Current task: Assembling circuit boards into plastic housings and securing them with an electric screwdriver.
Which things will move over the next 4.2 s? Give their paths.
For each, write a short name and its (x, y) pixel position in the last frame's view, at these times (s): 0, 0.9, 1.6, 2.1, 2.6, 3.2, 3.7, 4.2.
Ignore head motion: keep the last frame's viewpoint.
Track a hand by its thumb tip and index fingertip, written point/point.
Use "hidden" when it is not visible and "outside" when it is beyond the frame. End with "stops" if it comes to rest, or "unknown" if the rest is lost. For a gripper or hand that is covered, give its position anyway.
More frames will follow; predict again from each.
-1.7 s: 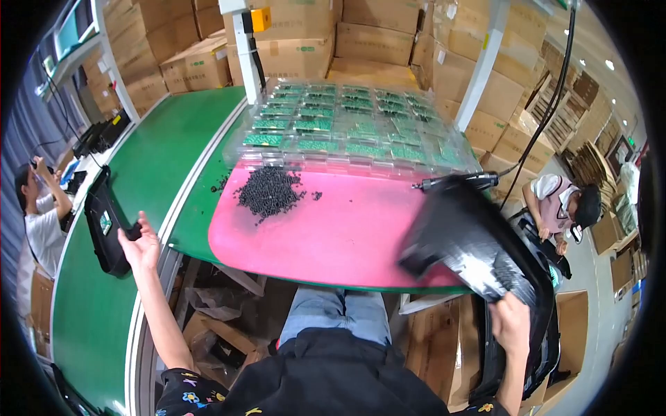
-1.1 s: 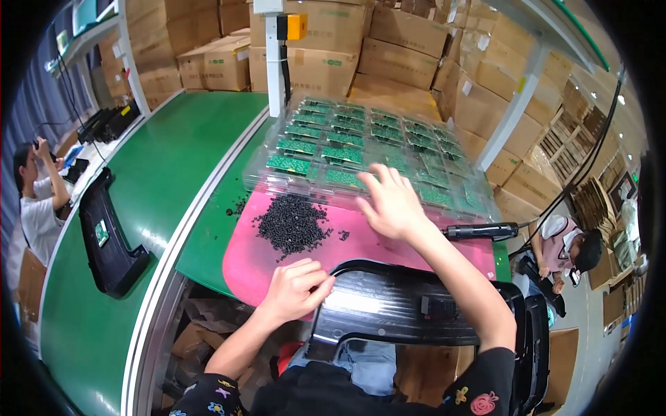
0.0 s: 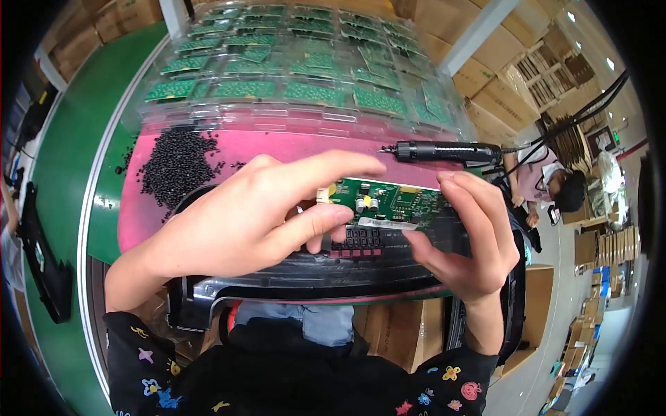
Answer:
green circuit board: (383, 205) (353, 241) stops
black electric screwdriver: (445, 153) (445, 153) (451, 155) (454, 128) (499, 244) (476, 289) (488, 253) (477, 213)
small bunch of black screws: hidden hidden (245, 169) (248, 171) (301, 190) (345, 240) (334, 225) (333, 242)
left hand: (335, 215)/(371, 170) (315, 263)/(328, 222) (236, 168)/(247, 149) (241, 169)/(250, 159) (291, 195)/(298, 187) (327, 248)/(336, 238) (324, 228)/(329, 219) (327, 251)/(329, 238)
right hand: (418, 222)/(446, 180) (382, 262)/(384, 221) (488, 189)/(501, 155) (460, 114)/(463, 110) (594, 258)/(571, 205) (558, 357)/(557, 284) (565, 315)/(547, 231) (513, 222)/(472, 178)

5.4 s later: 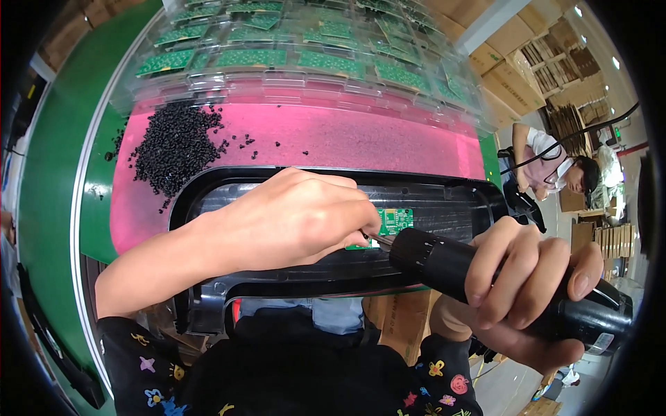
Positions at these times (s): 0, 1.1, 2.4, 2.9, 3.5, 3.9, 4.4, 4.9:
black electric screwdriver: (505, 281) (482, 211) (495, 246) (479, 252) (464, 256) (463, 264) (498, 277) (522, 255)
left hand: (358, 240)/(363, 225) (337, 203)/(334, 194) (340, 228)/(349, 216) (357, 206)/(341, 199) (352, 213)/(343, 203) (343, 226)/(338, 211) (353, 244)/(356, 230) (342, 252)/(367, 216)
right hand: (561, 374)/(581, 282) (515, 228)/(469, 162) (580, 282)/(548, 205) (516, 287)/(477, 207) (479, 333)/(461, 221) (442, 337)/(437, 225) (567, 357)/(569, 264) (552, 295)/(532, 224)

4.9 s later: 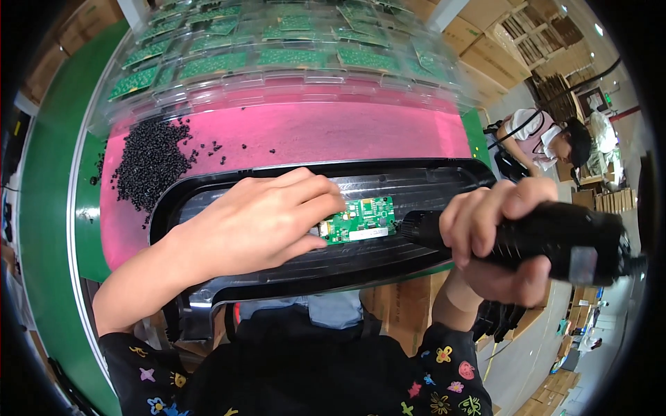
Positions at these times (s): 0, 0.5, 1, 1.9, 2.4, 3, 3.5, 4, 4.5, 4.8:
black plastic housing: (328, 234) (328, 234) (328, 234) (77, 224) (38, 218) (35, 273) stops
black plastic housing: hidden hidden hidden (478, 270) (478, 273) (426, 202) (331, 220) (345, 217) (339, 230) (339, 230)
green circuit board: hidden hidden hidden hidden hidden hidden hidden (185, 4) (236, 136) (403, 139)
black electric screwdriver: (512, 237) (507, 218) (506, 179) (435, 107) stops
left hand: (320, 248)/(341, 208) (305, 245)/(329, 216) (255, 173)/(259, 137) unknown
right hand: (549, 284)/(521, 201) (535, 237)/(498, 185) (544, 159)/(498, 139) (501, 258)/(515, 251) (477, 268)/(479, 275) (473, 274)/(483, 276) (271, 93)/(265, 55) (209, 33)/(216, 1) (358, 179)/(305, 125) (449, 162)/(480, 107)

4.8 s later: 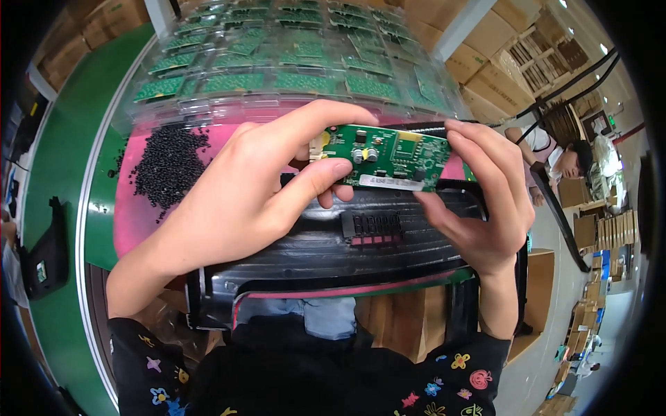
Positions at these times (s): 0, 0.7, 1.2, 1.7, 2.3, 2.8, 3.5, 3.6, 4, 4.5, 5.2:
green circuit board: (383, 159) (374, 231) stops
black electric screwdriver: (427, 129) (427, 129) (427, 129) (427, 129) (429, 128) (456, 137) (489, 237) (495, 234) (487, 198) (495, 219) (493, 198)
small bunch of black screws: hidden hidden hidden hidden (242, 164) (272, 147) (344, 216) (353, 215) (384, 219) hidden hidden
left hand: (340, 174)/(369, 122) (335, 254)/(343, 212) (335, 253)/(347, 208) (332, 177)/(327, 152) (233, 165)/(236, 156) (270, 151)/(270, 141) (340, 219)/(343, 200) (347, 217)/(353, 200) (368, 231)/(370, 195) (369, 228)/(373, 211) (353, 250)/(349, 238)
right hand: (433, 182)/(456, 133) (404, 248)/(408, 210) (405, 251)/(406, 212) (421, 237)/(440, 185) (467, 121)/(483, 104) (519, 113)/(480, 77) (583, 277)/(564, 189) (581, 269)/(563, 182) (544, 169)/(527, 155) (560, 209)/(544, 178) (495, 185)/(499, 158)

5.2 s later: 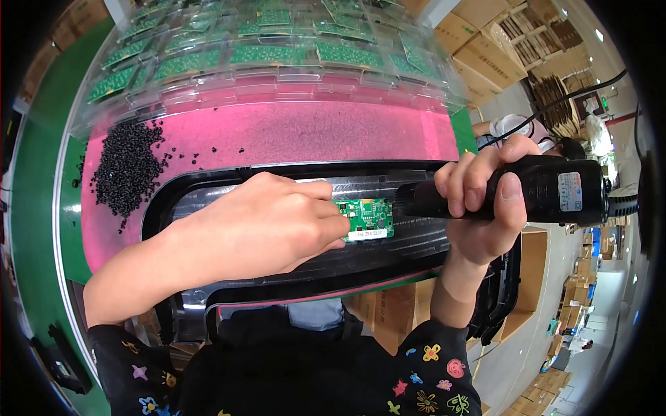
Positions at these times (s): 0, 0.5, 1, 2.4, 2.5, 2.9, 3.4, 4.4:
black electric screwdriver: (502, 193) (497, 171) (497, 289) (493, 228) (490, 223) (498, 232) (478, 297) (463, 269)
small bunch of black screws: hidden hidden (357, 239) hidden hidden hidden (356, 231) (350, 216)
left hand: (329, 247)/(323, 233) (320, 245)/(325, 226) (332, 244)/(332, 231) (316, 229)/(307, 221) (317, 229)/(306, 224) (321, 223)/(310, 216) (330, 231)/(336, 209) (324, 218)/(328, 200)
right hand: (505, 176)/(508, 141) (491, 158)/(479, 119) (571, 337)/(589, 253) (507, 276)/(509, 202) (497, 273)/(499, 197) (514, 257)/(517, 179) (575, 362)/(607, 252) (586, 329)/(600, 220)

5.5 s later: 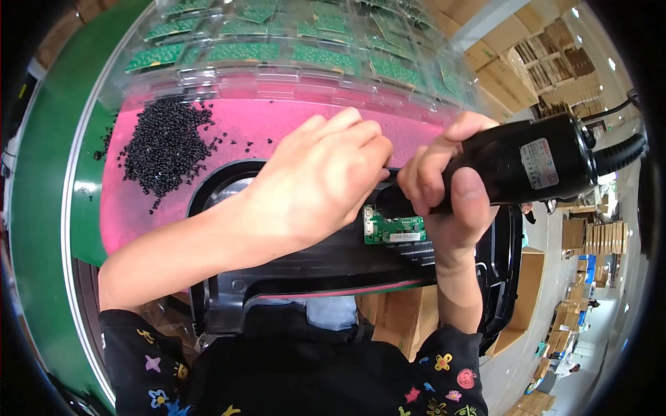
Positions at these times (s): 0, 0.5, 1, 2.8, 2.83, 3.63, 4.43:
black plastic housing: (343, 239) (343, 239) (343, 239) (334, 237) (333, 238) (295, 179) (35, 257)
green circuit board: (395, 226) (395, 226) (395, 226) (395, 226) (395, 226) (285, 272) hidden
black electric screwdriver: (489, 172) (551, 265) (556, 276) (502, 251) (502, 248) hidden hidden
left hand: (367, 176)/(376, 159) (387, 218)/(392, 206) (385, 220)/(397, 201) (272, 191)/(264, 175) (271, 192)/(262, 177) (150, 310)/(121, 290) (37, 303)/(38, 283)
right hand: (466, 173)/(451, 124) (592, 300)/(594, 234) (563, 318)/(565, 236) (436, 293)/(426, 217) (442, 284)/(428, 211) unknown

